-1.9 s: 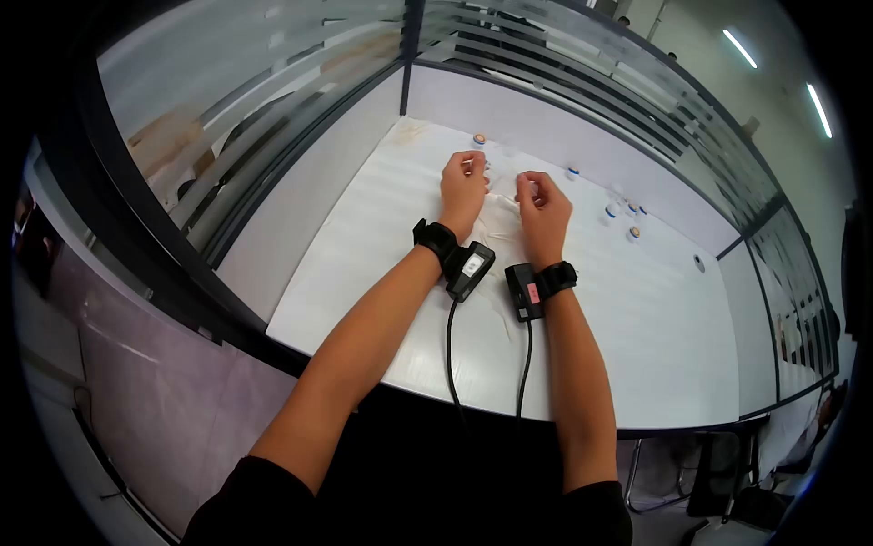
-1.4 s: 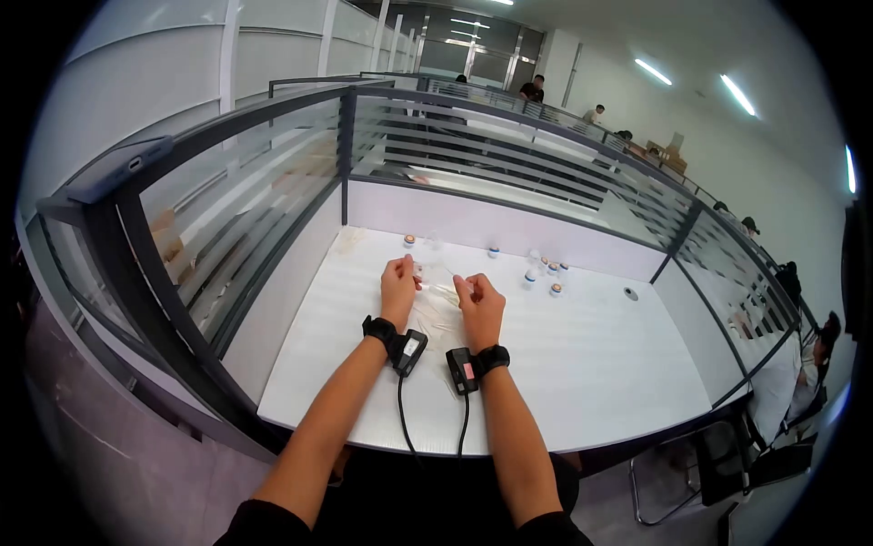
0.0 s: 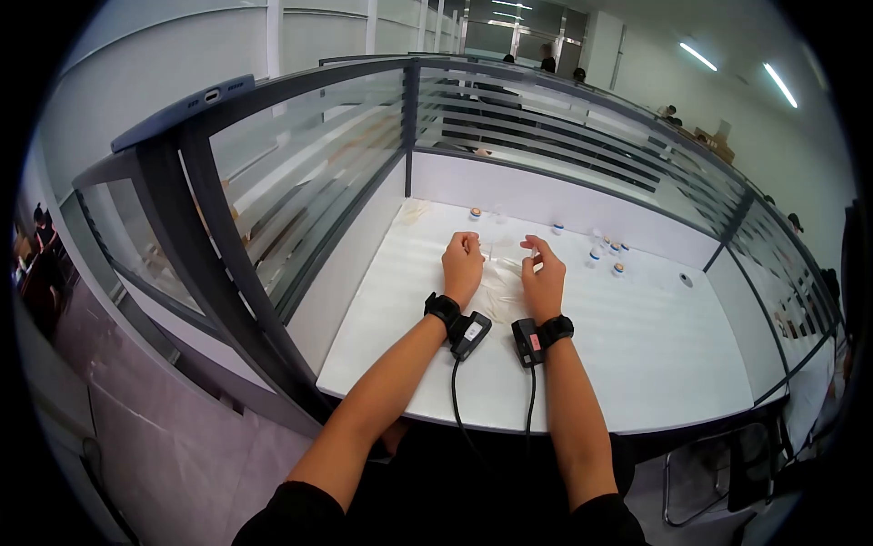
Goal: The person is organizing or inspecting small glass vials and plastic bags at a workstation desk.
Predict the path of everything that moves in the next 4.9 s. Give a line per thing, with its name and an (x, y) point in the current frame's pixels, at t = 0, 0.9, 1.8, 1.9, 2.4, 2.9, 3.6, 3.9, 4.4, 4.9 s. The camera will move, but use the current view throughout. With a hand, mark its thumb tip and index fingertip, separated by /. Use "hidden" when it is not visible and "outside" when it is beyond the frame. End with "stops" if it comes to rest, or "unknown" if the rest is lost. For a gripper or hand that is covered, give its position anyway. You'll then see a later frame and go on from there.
left hand: (474, 234)/(477, 237) (483, 242)/(479, 241) (482, 241)/(478, 242) (482, 240)/(478, 243) (483, 243)/(481, 246) (482, 243)/(481, 247) (477, 236)/(478, 239) (470, 230)/(476, 236) (482, 227)/(481, 250) (495, 236)/(486, 242)
right hand: (530, 258)/(529, 238) (529, 257)/(529, 238) (526, 257)/(527, 240) (526, 257)/(526, 241) (526, 257)/(527, 241) (526, 257)/(527, 242) (530, 255)/(529, 240) (529, 242)/(524, 233) (536, 239)/(527, 238) (540, 237)/(530, 239)

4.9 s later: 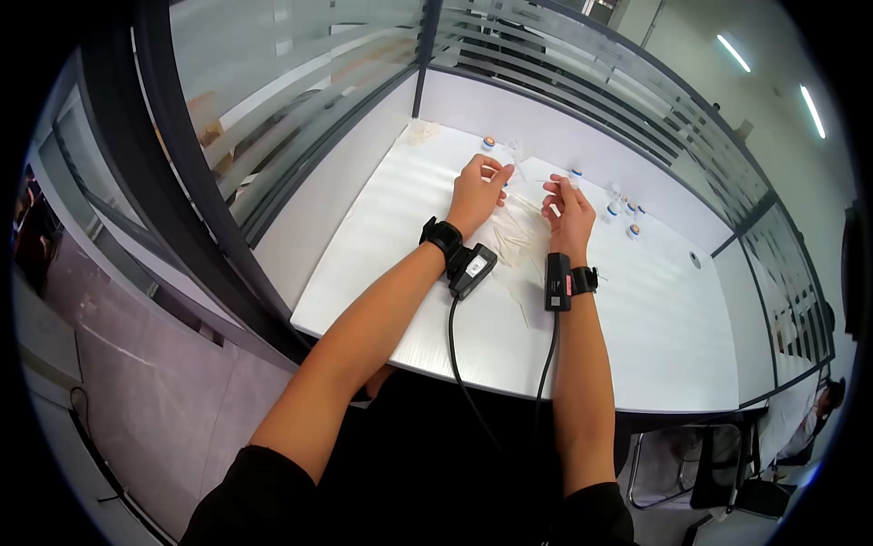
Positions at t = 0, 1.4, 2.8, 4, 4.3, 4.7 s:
bunch of thin pale sticks: (518, 169) (518, 190) (517, 179) (519, 186) stops
left hand: (514, 167)/(502, 173) (507, 199)/(512, 188) (503, 191)/(501, 173) (499, 187)/(502, 180) stops
right hand: (563, 178)/(551, 178) (562, 181)/(556, 184) (548, 179)/(548, 171) (537, 184)/(535, 177) stops

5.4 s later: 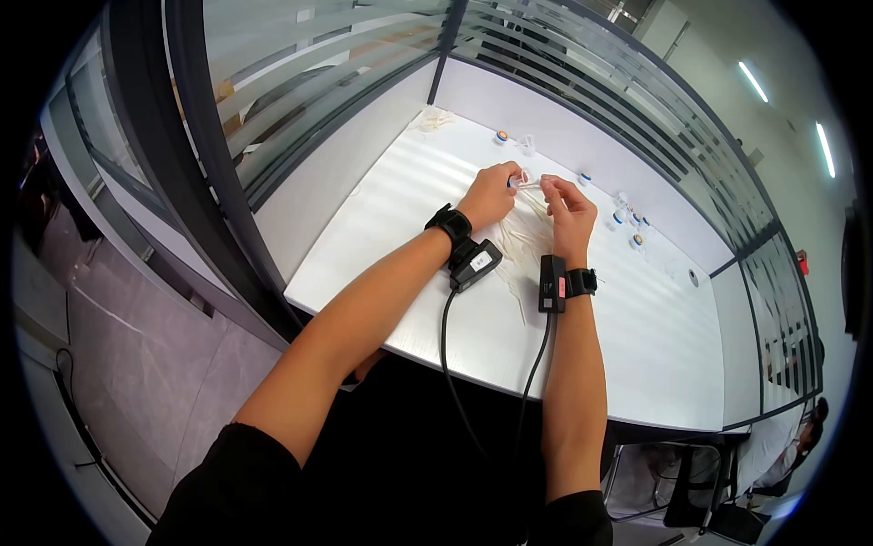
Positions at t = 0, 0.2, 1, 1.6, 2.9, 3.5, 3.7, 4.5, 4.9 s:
bunch of thin pale sticks: (531, 184) (531, 184) (530, 184) (527, 181) (521, 163) (522, 162) (529, 165) stops
left hand: (511, 189)/(520, 177) (511, 190)/(519, 177) (508, 190)/(517, 177) (506, 190)/(514, 177) (518, 176)/(506, 167) (522, 178)/(509, 170) (522, 182)/(510, 171) (525, 178)/(515, 174) (527, 184)/(517, 177)
right hand: (544, 184)/(543, 179) (546, 180)/(544, 174) (548, 179)/(547, 175) (542, 187)/(541, 185) (547, 201)/(552, 200) (555, 185)/(554, 185) (554, 189)/(554, 192) (540, 191)/(541, 189) (538, 192)/(540, 188)

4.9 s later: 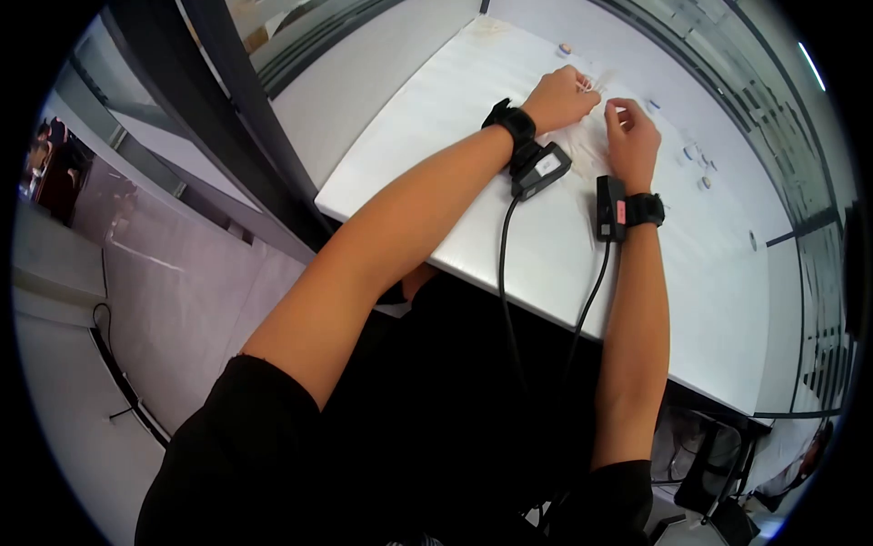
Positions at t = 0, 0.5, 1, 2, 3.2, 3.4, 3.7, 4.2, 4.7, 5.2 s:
right hand: (609, 107)/(610, 103) (608, 106)/(609, 104) (607, 105)/(609, 104) (608, 106)/(609, 107) (608, 106)/(610, 106) (607, 106)/(608, 107) (609, 106)/(609, 105) (615, 104)/(617, 103) (629, 111)/(628, 101) (629, 109)/(629, 98)

